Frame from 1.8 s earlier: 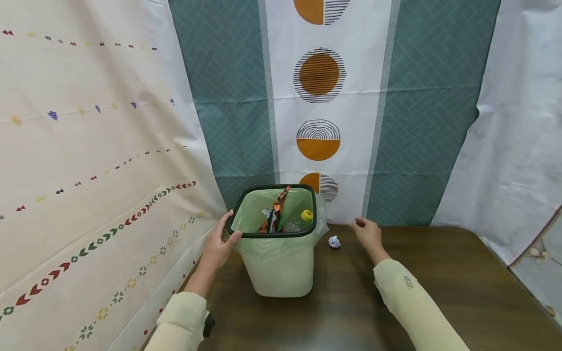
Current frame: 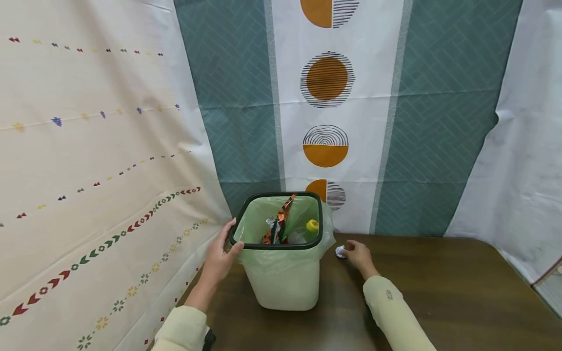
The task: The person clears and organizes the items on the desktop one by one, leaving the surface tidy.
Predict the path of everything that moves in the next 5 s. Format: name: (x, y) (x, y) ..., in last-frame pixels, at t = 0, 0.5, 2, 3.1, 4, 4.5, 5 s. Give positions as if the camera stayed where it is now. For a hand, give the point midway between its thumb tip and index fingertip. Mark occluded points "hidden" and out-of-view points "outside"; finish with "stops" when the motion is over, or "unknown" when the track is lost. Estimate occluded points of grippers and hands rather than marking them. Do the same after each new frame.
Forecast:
crumpled white paper ball: (341, 252) (340, 253) (355, 202) (279, 178) (255, 207) hidden hidden
right hand: (343, 247) (340, 252) (356, 201) (281, 176) (261, 189) (275, 184) (292, 179)

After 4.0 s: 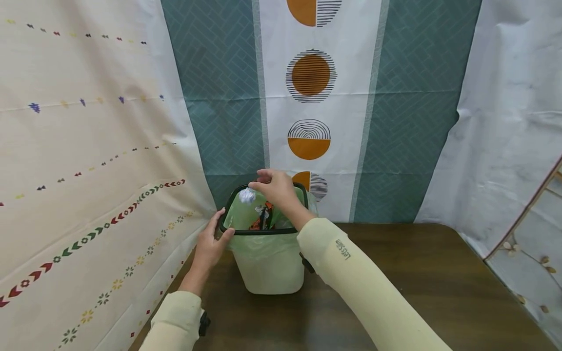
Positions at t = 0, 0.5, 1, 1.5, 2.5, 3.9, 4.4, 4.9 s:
right hand: (251, 179) (264, 174) (281, 169) (297, 166) (319, 169) (338, 187) (337, 195) (335, 206)

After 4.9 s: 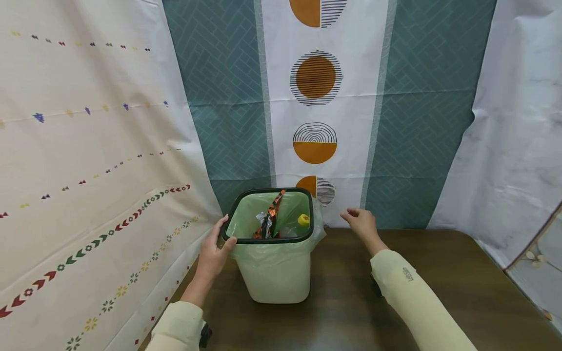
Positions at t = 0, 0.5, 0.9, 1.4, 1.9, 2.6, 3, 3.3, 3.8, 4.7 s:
crumpled white paper ball: hidden hidden hidden hidden hidden hidden hidden hidden (333, 227) (345, 194)
right hand: (342, 212) (340, 224) (338, 229) (334, 231) (327, 233) (317, 234) unknown

